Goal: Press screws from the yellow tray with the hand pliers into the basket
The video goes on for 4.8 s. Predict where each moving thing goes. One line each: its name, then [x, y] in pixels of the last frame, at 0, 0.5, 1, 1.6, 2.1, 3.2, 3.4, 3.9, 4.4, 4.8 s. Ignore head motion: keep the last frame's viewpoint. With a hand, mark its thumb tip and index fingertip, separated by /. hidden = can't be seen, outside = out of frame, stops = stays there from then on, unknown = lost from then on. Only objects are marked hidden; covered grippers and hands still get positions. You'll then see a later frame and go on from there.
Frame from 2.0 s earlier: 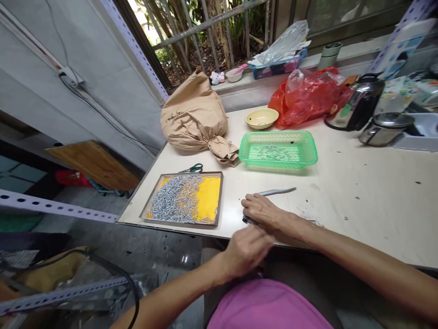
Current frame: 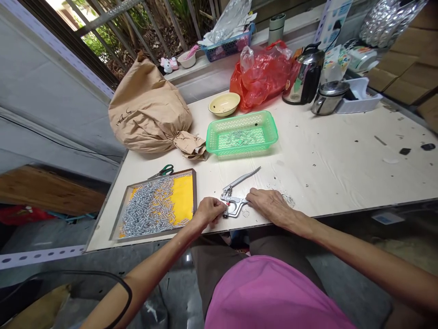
silver hand pliers: [237, 196] [237, 197] [236, 198] [237, 198] [238, 199] [237, 200] [237, 202] [238, 203] [243, 204] [245, 197]
small silver screw: [227, 207] [227, 208] [227, 212] [227, 211] hidden [228, 216] [228, 218] [228, 220] hidden hidden
left hand: [228, 205]/[222, 214] [227, 209]/[220, 214] [231, 209]/[223, 217] [225, 212]/[224, 218] [215, 206]/[217, 208] [232, 214]/[229, 219] [232, 216]/[229, 221] [232, 216]/[227, 222] [242, 214]/[244, 192] [247, 202]/[242, 198]
right hand: [251, 202]/[252, 204] [251, 203]/[251, 205] [255, 203]/[251, 207] [255, 205]/[252, 208] [256, 206]/[251, 208] [254, 208]/[250, 206] [252, 214]/[243, 184] [250, 211]/[242, 189] [252, 214]/[244, 191] [251, 200]/[252, 196]

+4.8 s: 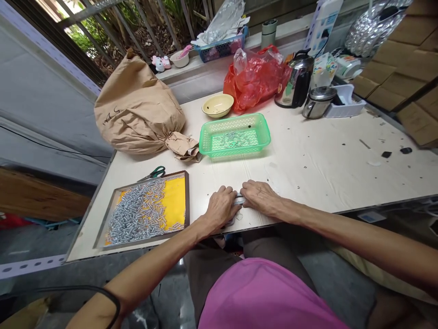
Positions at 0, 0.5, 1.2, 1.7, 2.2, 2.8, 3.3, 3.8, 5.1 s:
silver hand pliers: [239, 200] [231, 199] [227, 198] [225, 197] [226, 201] [229, 199] stops
small silver screw: hidden hidden hidden hidden [201, 204] [219, 214] [219, 215] [218, 215] hidden
left hand: [240, 205]/[236, 201] [242, 209]/[245, 204] [187, 216]/[191, 214] [182, 218]/[187, 217] [200, 205]/[200, 206] [224, 211]/[217, 217] [225, 214]/[216, 219] [221, 211]/[216, 217] [249, 212]/[253, 203]
right hand: [244, 203]/[245, 198] [245, 195]/[246, 191] [222, 216]/[224, 218] [214, 214]/[215, 216] [228, 143]/[224, 137] [246, 203]/[246, 204] [244, 207]/[239, 190] [241, 205]/[235, 188] [243, 184]/[243, 183]

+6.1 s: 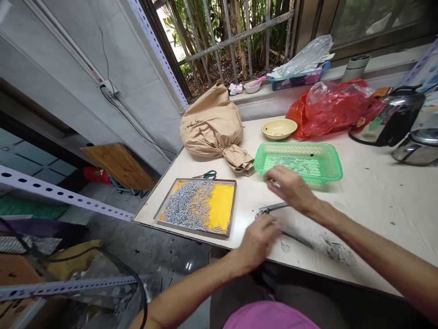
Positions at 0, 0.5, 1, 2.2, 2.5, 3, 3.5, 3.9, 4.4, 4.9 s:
silver hand pliers: [274, 219] [273, 223] [273, 223] [276, 217] [276, 216] [275, 217] [276, 219] [285, 224] [287, 217] [276, 218]
left hand: [275, 231]/[281, 226] [213, 188]/[211, 191] [213, 188]/[217, 189] [267, 224]/[259, 229] [269, 227]/[259, 230] [269, 229]/[260, 231] [263, 224]/[258, 229] [286, 233]/[291, 212] [289, 222]/[286, 216] [302, 249]/[309, 239]
right hand: [268, 181]/[264, 182] [289, 205]/[283, 202] [288, 229]/[283, 233] [292, 229]/[291, 230] [292, 229]/[291, 230] [290, 235]/[286, 201] [290, 231]/[292, 216] [292, 237]/[291, 216] [293, 222]/[295, 218] [295, 202]/[296, 203]

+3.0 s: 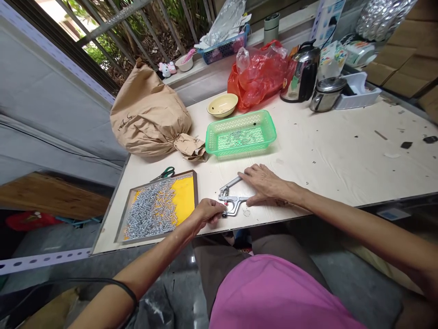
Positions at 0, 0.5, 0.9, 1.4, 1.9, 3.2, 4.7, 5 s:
silver hand pliers: [235, 195] [235, 196] [244, 197] [243, 191] [234, 196] [232, 197] [238, 194] [239, 192]
small silver screw: hidden hidden hidden hidden hidden [205, 204] [230, 210] hidden
left hand: [230, 208]/[223, 213] [225, 206]/[222, 212] [245, 205]/[245, 185] [245, 195]/[243, 191] [258, 213]/[261, 203] [205, 205]/[204, 209] [232, 206]/[228, 215] [238, 205]/[236, 196]
right hand: [248, 206]/[240, 177] [247, 202]/[246, 189] [250, 206]/[247, 188] [248, 193]/[250, 189] [247, 175]/[248, 175] [248, 204]/[247, 205] [249, 201]/[245, 180] [250, 199]/[249, 184]

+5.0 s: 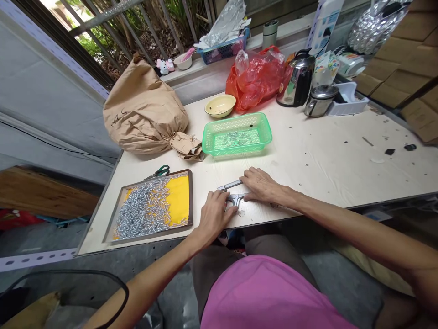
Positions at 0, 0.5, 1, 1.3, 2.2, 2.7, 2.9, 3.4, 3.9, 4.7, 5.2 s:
left hand: [233, 205]/[231, 196] [244, 195]/[241, 190] [243, 195]/[243, 189] [256, 209]/[258, 198] [164, 199]/[169, 199] [166, 190]/[168, 191] [166, 188]/[168, 189] [222, 200]/[220, 208] [224, 203]/[217, 210] [229, 202]/[226, 196] [242, 195]/[241, 187]
right hand: [245, 199]/[244, 185] [248, 194]/[249, 188] [248, 194]/[248, 183] [247, 175]/[249, 175] [219, 157]/[219, 157] [236, 199]/[235, 199] [242, 202]/[240, 202] [247, 198]/[246, 200] [244, 199]/[244, 198] [242, 197]/[235, 180] [246, 194]/[247, 187]

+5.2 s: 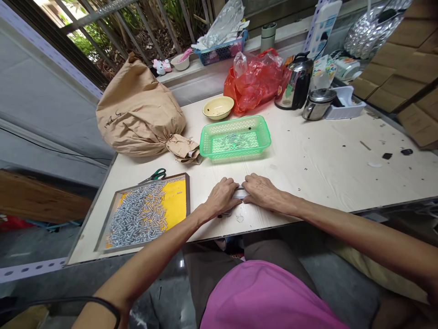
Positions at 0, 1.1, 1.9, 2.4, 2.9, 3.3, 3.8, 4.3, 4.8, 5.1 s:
silver hand pliers: [240, 194] [227, 200] [224, 199] [230, 200] [231, 199] [231, 199] [231, 200] [231, 199] [239, 197] [239, 198]
small silver screw: hidden hidden [179, 194] [220, 211] [221, 211] [221, 213] [221, 214] [221, 214] hidden hidden
left hand: [241, 199]/[240, 192] [253, 227]/[256, 222] [180, 195]/[182, 197] [224, 207]/[220, 214] [227, 209]/[218, 215] [226, 211]/[219, 218] [230, 215]/[220, 218] [225, 210]/[218, 219] [239, 208]/[240, 190] [242, 203]/[238, 198]
right hand: [245, 198]/[246, 192] [223, 203]/[225, 204] [227, 183]/[226, 184] [247, 203]/[248, 205] [248, 203]/[247, 205] [251, 204]/[246, 207] [246, 209]/[239, 184] [245, 205]/[244, 190] [246, 208]/[243, 191] [245, 200]/[245, 196]

